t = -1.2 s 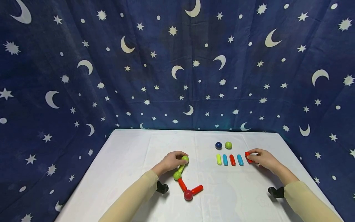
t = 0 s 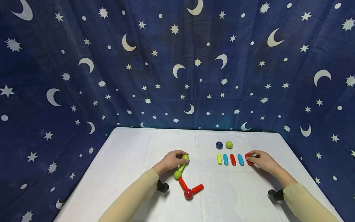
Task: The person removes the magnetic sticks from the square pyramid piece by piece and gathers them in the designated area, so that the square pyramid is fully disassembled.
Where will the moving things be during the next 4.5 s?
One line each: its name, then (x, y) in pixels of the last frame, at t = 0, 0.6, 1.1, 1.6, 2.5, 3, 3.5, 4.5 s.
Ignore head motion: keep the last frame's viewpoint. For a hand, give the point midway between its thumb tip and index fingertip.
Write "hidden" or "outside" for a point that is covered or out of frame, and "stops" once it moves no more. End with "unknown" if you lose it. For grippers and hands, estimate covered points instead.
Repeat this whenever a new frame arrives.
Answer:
green magnetic ball: (186, 159) (186, 159) (187, 159) (194, 159) (194, 160) (196, 158) (198, 155) (236, 140)
yellow-green magnetic stick: (182, 168) (182, 167) (182, 166) (186, 162) stops
red magnetic stick: (183, 184) (183, 184) (183, 184) (176, 176) (173, 175) stops
red magnetic ball: (189, 194) (189, 194) (189, 194) (175, 186) (169, 183) stops
red magnetic stick: (197, 189) (197, 189) (197, 189) (185, 189) (179, 188) stops
left hand: (189, 160) (189, 158) (185, 165) (189, 163) (188, 165) stops
right hand: (250, 158) (252, 155) (232, 146) (199, 157) (194, 162) (196, 160) (199, 157) (238, 141)

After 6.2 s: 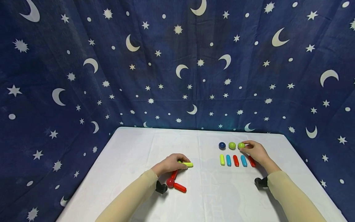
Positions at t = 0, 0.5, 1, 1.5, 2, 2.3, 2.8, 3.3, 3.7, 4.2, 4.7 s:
yellow-green magnetic stick: (187, 164) (187, 164) (187, 164) (188, 165) (188, 165) (189, 166) (195, 164) (194, 165) (196, 162) (207, 150) (237, 140)
green magnetic ball: hidden hidden hidden hidden (179, 165) (180, 165) (186, 161) stops
red magnetic stick: (174, 175) (174, 175) (174, 175) (175, 175) (174, 175) (175, 175) (180, 170) stops
red magnetic ball: (170, 183) (171, 183) (170, 183) (171, 182) (170, 182) (171, 182) (174, 175) stops
left hand: (190, 167) (190, 167) (190, 167) (191, 167) (181, 164) (181, 164) (189, 161) stops
right hand: (244, 147) (244, 147) (244, 147) (246, 142) (219, 142) (196, 162) (194, 166) (194, 166) (195, 164) (208, 149) (238, 138)

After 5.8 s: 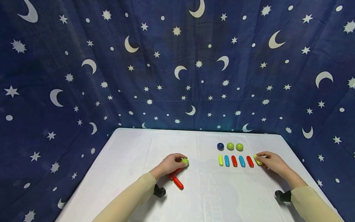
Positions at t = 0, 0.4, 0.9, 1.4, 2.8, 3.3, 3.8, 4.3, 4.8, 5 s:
green magnetic ball: (185, 162) (185, 162) (185, 162) (185, 162) (194, 164) stops
red magnetic stick: (178, 171) (178, 171) (178, 171) (178, 171) (185, 166) stops
red magnetic stick: (178, 183) (178, 183) (178, 183) (178, 183) (176, 178) (177, 176) stops
right hand: (259, 158) (259, 159) (259, 159) (261, 156) (193, 164) stops

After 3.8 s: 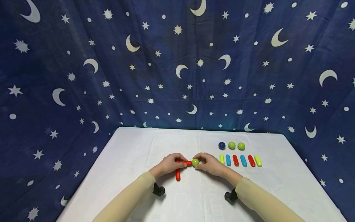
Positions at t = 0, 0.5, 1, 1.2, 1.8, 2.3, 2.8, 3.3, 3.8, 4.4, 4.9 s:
green magnetic ball: (195, 162) (196, 163) (196, 162) (196, 162) (197, 159) (216, 145) (248, 139) (252, 144) stops
right hand: (195, 164) (195, 164) (195, 164) (196, 163) (197, 161) (217, 146) (250, 139) (255, 145) stops

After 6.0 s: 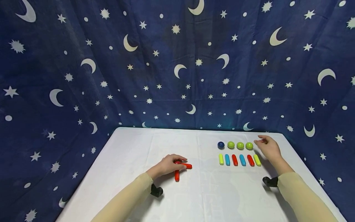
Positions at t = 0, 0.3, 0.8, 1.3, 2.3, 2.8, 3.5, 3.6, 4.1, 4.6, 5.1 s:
red magnetic stick: (187, 166) (186, 166) (192, 168) (195, 166) (197, 163) (221, 151) (261, 151) (263, 153) (266, 159) stops
red magnetic ball: hidden (176, 164) (184, 162) (188, 161) stops
red magnetic stick: (177, 175) (177, 175) (180, 172) (184, 171) stops
left hand: (188, 165) (180, 163) (186, 161) (191, 161) stops
right hand: (260, 139) (250, 131) (200, 161) (195, 168) (196, 165) (221, 149) (263, 150) (265, 152) (267, 157) (267, 158) (269, 156)

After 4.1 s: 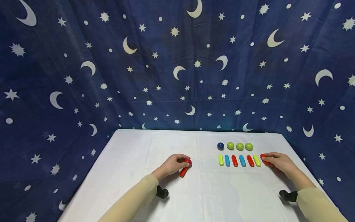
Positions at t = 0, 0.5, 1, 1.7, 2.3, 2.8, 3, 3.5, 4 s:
red magnetic ball: (188, 163) (188, 163) (188, 163) (191, 165) (192, 166) (192, 167) (193, 167) (198, 160) (226, 143)
left hand: (191, 163) (191, 163) (191, 163) (189, 166) (185, 170) stops
right hand: (267, 158) (267, 158) (269, 156) (227, 148) (192, 167) (192, 168) (193, 168) (199, 161) (228, 144)

